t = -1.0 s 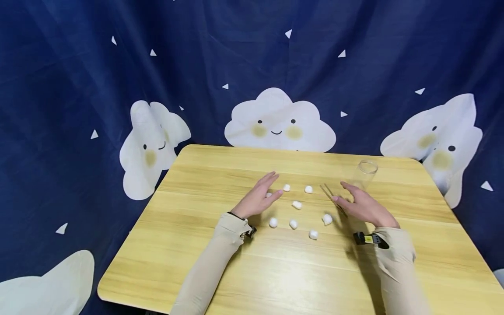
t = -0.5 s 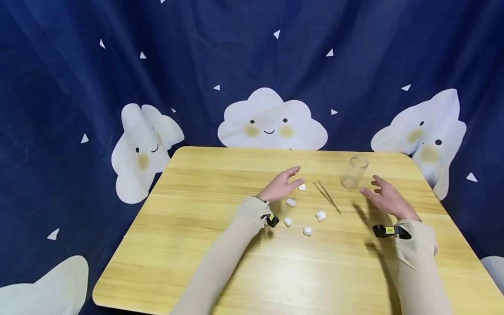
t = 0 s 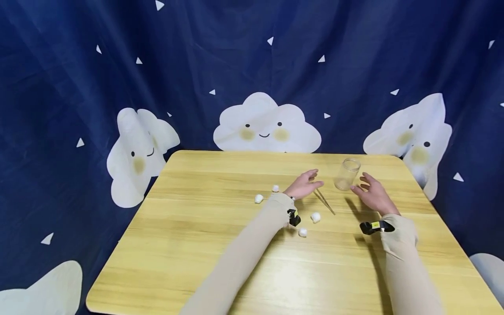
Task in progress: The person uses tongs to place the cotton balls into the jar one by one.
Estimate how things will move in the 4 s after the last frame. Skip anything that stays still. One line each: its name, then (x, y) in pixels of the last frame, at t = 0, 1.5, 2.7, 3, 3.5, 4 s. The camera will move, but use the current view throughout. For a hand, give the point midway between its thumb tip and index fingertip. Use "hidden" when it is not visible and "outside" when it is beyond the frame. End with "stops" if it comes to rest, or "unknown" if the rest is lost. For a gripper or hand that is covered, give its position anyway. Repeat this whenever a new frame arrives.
clear plastic jar: (347, 174) (347, 174) (320, 168) (305, 166) (278, 169) (258, 174)
left hand: (321, 176) (345, 175) (316, 170) (302, 169) (273, 172) (253, 176)
right hand: (357, 178) (351, 174) (324, 167) (308, 166) (280, 168) (260, 174)

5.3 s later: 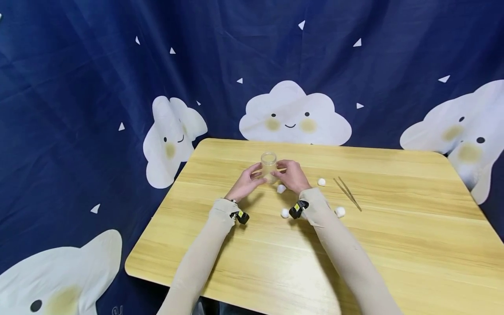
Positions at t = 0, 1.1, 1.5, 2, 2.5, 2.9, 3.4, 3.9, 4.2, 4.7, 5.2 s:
metal tongs: (349, 194) (349, 194) (349, 194) (349, 194) (349, 194) (349, 194) (347, 193) (348, 193) (349, 192) (350, 189) (349, 181)
right hand: (272, 168) (336, 166) (345, 171) (350, 175) (349, 187) (350, 196) (348, 200) (349, 200) (350, 199) (353, 194) (349, 183)

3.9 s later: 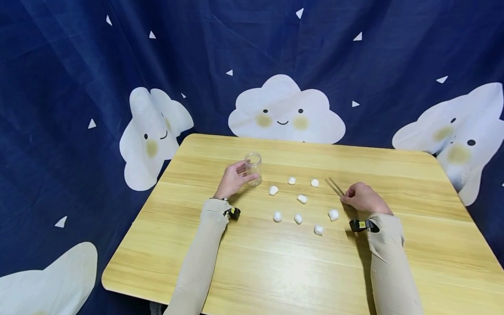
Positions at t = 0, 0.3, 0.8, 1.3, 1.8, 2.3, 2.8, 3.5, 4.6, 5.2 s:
metal tongs: (341, 193) (342, 193) (343, 189) (343, 182) (342, 183) (338, 184) (333, 185) stops
right hand: (344, 202) (345, 201) (349, 196) (345, 185) (343, 186) (339, 188) (336, 190) stops

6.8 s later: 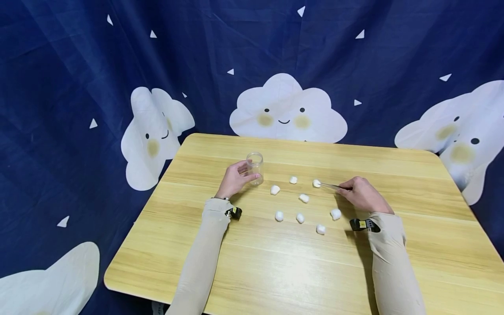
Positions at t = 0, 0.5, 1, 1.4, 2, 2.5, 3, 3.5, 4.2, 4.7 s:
metal tongs: (335, 186) (334, 187) (331, 187) (329, 186) (324, 175) (319, 168) (309, 160) (300, 156) (286, 153) (278, 157)
white cotton ball: (317, 184) (315, 184) (312, 185) (310, 183) (305, 173) (299, 165) (289, 158) (281, 156) (267, 153) (259, 157)
right hand: (337, 191) (335, 191) (333, 192) (331, 191) (326, 179) (321, 172) (311, 164) (302, 160) (288, 157) (279, 161)

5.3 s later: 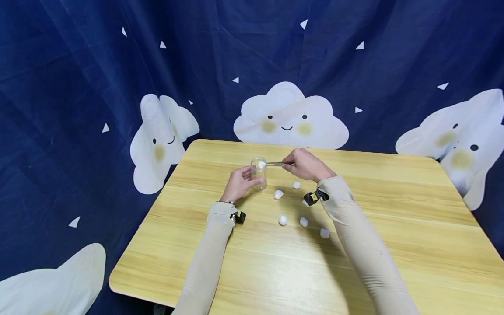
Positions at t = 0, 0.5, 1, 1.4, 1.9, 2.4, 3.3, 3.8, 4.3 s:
metal tongs: (280, 164) (278, 163) (277, 163) (278, 163) (277, 164) (277, 163) (284, 162) (298, 168) (308, 179)
white cotton ball: (261, 164) (260, 165) (259, 165) (259, 164) (259, 164) (260, 185) stops
right hand: (281, 168) (280, 168) (279, 169) (280, 169) (281, 170) (282, 170) (287, 168) (300, 173) (310, 183)

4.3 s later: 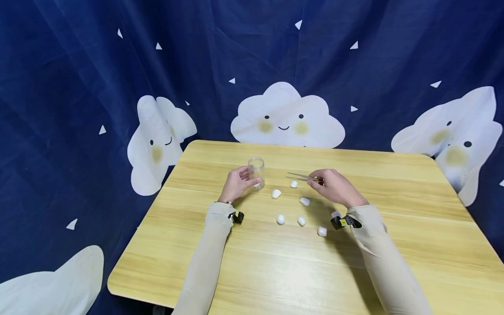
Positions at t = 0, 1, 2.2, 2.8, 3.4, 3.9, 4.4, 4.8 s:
metal tongs: (305, 178) (321, 190) (325, 195) (324, 199) (322, 201) stops
right hand: (307, 182) (324, 194) (326, 200) (327, 204) (326, 207) stops

